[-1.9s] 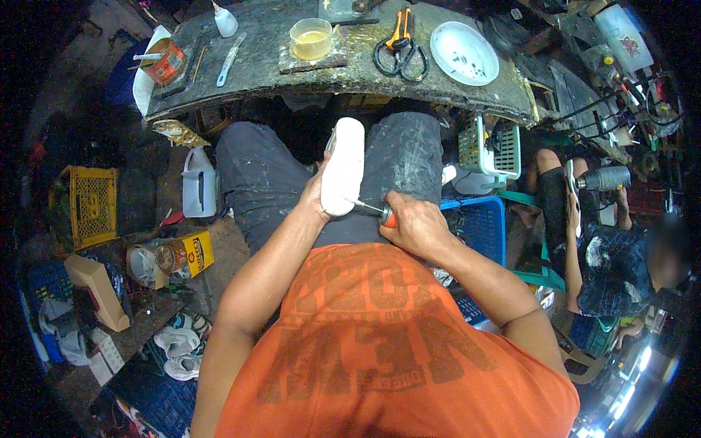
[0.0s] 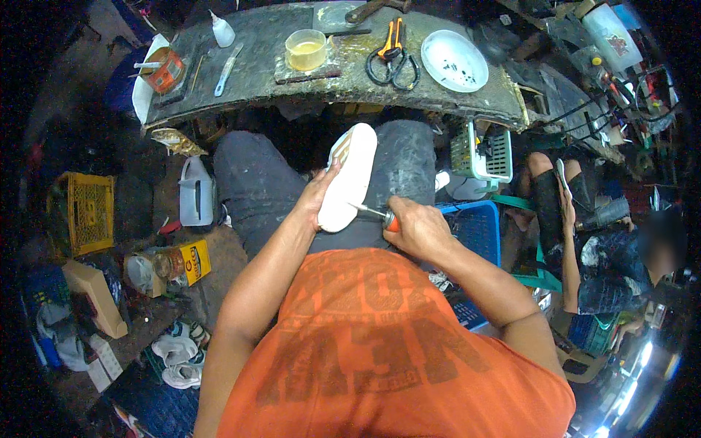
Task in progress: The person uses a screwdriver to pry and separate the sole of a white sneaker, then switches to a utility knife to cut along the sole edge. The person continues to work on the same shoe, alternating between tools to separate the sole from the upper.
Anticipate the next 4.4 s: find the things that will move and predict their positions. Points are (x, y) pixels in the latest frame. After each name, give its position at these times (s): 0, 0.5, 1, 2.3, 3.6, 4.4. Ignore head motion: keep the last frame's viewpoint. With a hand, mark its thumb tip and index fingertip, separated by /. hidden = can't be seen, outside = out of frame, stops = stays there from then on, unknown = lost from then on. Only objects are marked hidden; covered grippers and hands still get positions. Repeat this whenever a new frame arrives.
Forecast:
white sneaker with gold stripes: (347, 177) (351, 179) (355, 180) (353, 174) (376, 167) (379, 170)
orange-handled screwdriver tool: (391, 221) (397, 213) (396, 214) (419, 197) (433, 210) (411, 213)
left hand: (335, 159)/(348, 167) (338, 161)/(358, 174) (345, 163)/(359, 170) (336, 154)/(362, 165) (354, 196)/(347, 162) (352, 197)/(351, 169)
right hand: (390, 230)/(397, 212) (393, 221)/(402, 201) (392, 222)/(401, 202) (394, 208)/(405, 189) (413, 217)/(429, 204) (407, 220)/(418, 206)

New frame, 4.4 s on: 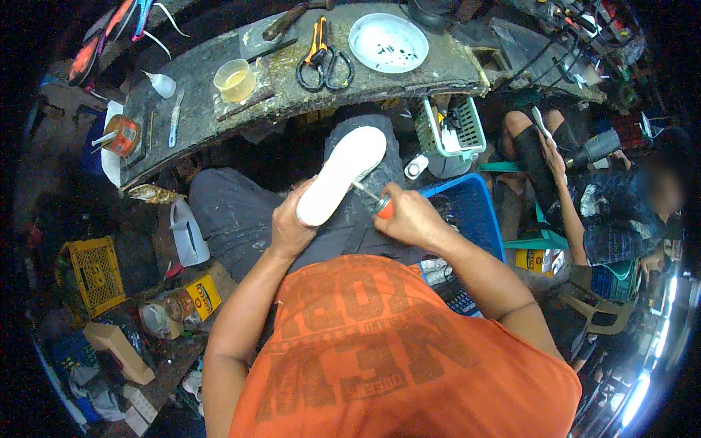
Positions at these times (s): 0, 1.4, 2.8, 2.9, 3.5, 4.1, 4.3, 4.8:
orange-handled screwdriver tool: (384, 208) (379, 204) (372, 208) (369, 211) (357, 222) (368, 214) (372, 221) (386, 204)
left hand: (321, 207)/(312, 181) (326, 206)/(318, 179) (327, 206)/(318, 178) (327, 206)/(317, 177) (327, 203)/(306, 165) (328, 201)/(306, 163) (326, 202)/(307, 165) (325, 202)/(309, 169)
right hand: (381, 217)/(390, 199) (375, 212)/(382, 189) (368, 218)/(372, 193) (367, 221)/(370, 196) (356, 231)/(361, 206) (369, 224)/(370, 199) (371, 233)/(372, 207) (381, 214)/(391, 193)

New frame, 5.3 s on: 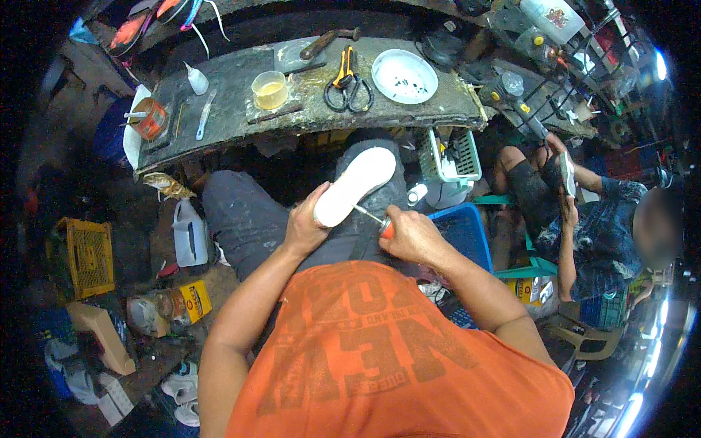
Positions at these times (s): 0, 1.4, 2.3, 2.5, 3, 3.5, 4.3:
white sneaker with gold stripes: (354, 186) (336, 127) outside outside outside outside outside
white sneaker with gold stripes: hidden outside outside outside outside outside (212, 171)
orange-handled screwdriver tool: (388, 229) (394, 227) (395, 229) (419, 208) (451, 138) (449, 85) (456, 88)
left hand: (333, 213)/(326, 183) (303, 160)/(263, 115) outside outside outside outside (154, 151)/(163, 134)
right hand: (388, 235)/(395, 218) (398, 193)/(398, 195) (393, 200)/(393, 195) (420, 201)/(416, 179) (436, 141)/(457, 115) (446, 89)/(452, 78) (357, 82)/(338, 74)

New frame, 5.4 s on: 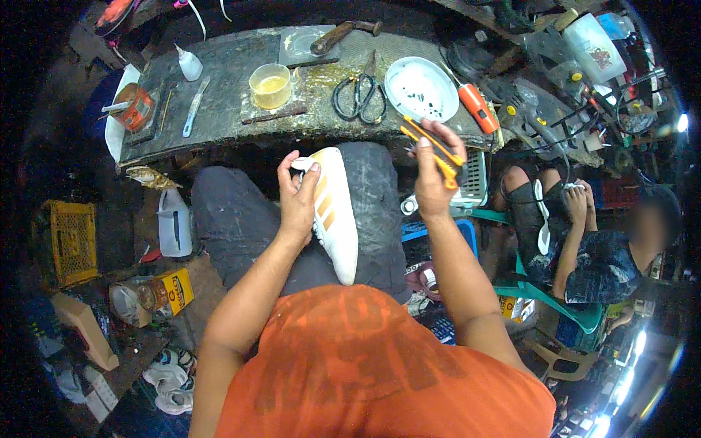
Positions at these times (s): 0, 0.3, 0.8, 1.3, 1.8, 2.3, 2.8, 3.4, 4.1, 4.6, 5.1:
white sneaker with gold stripes: (334, 214) (328, 219) (339, 216) (344, 218) (332, 217) (335, 217) (335, 217) (356, 223) (354, 214) stops
orange and black utility knife: (434, 151) (414, 143) (421, 155) (452, 187) (449, 203) (444, 192) (425, 160) (428, 213) (418, 244) (413, 250) (412, 250)
left hand: (315, 167)/(297, 153) (307, 171)/(294, 161) (315, 170)/(298, 160) (326, 180)/(301, 154) (312, 176)/(301, 152) (315, 176)/(305, 151) (319, 178)/(307, 153) (343, 194)/(306, 158) (350, 188)/(330, 149) (353, 192)/(337, 156) (356, 192)/(345, 158)
right hand: (422, 141)/(431, 127) (401, 132)/(410, 126) (406, 140)/(412, 127) (485, 181)/(450, 171) (480, 188)/(454, 186) (433, 182)/(436, 170) (400, 138)/(417, 130) (403, 192)/(405, 173) (381, 226)/(391, 205) (378, 230)/(388, 212) (378, 231)/(386, 213)

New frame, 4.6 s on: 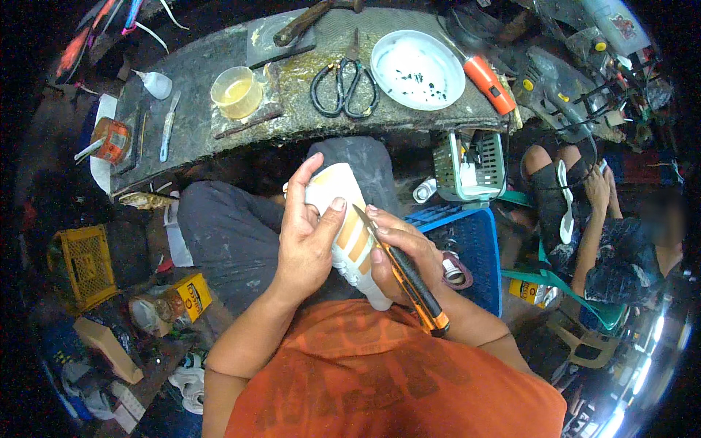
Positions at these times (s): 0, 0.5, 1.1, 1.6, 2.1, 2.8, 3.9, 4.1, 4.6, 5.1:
left hand: (342, 204)/(323, 162) (346, 203)/(331, 163) (343, 199)/(328, 164) (344, 201)/(329, 166) (345, 200)/(328, 164) (353, 202)/(331, 167) (356, 199)/(328, 165) (356, 198)/(328, 164) (356, 196)/(330, 165) (360, 229)/(331, 161)
right hand: (374, 248)/(382, 229) (374, 247)/(380, 229) (371, 248)/(373, 231) (373, 252)/(375, 235) (374, 255)/(378, 241) (372, 259)/(375, 246) (380, 256)/(379, 241) (381, 256)/(379, 240) (381, 255)/(381, 242) (381, 264)/(389, 244)

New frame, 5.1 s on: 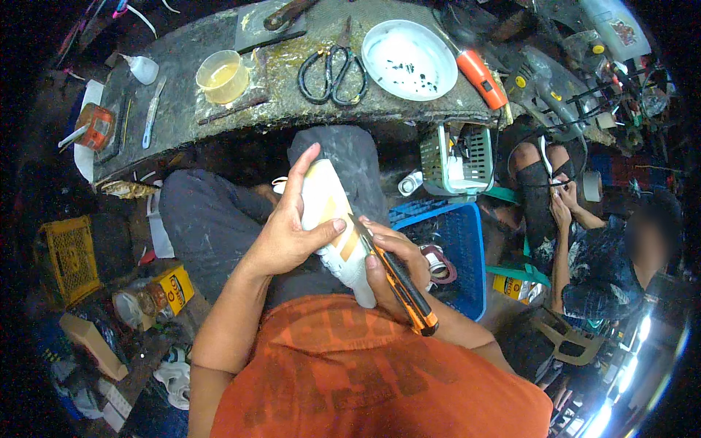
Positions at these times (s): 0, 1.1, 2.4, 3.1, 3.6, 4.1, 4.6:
orange and black utility knife: (401, 283) (396, 281) (399, 296) (406, 298) (405, 297) (405, 303) (409, 308)
left hand: (344, 220)/(317, 149) (347, 220)/(325, 150) (341, 216)/(323, 151) (350, 240)/(336, 151) (350, 236)/(336, 150) stops
right hand: (366, 256)/(374, 235) (365, 252)/(369, 233) (367, 260)/(364, 246) (374, 268)/(379, 251) (372, 266)/(376, 249) (373, 269)/(378, 255) (377, 273)/(377, 258)

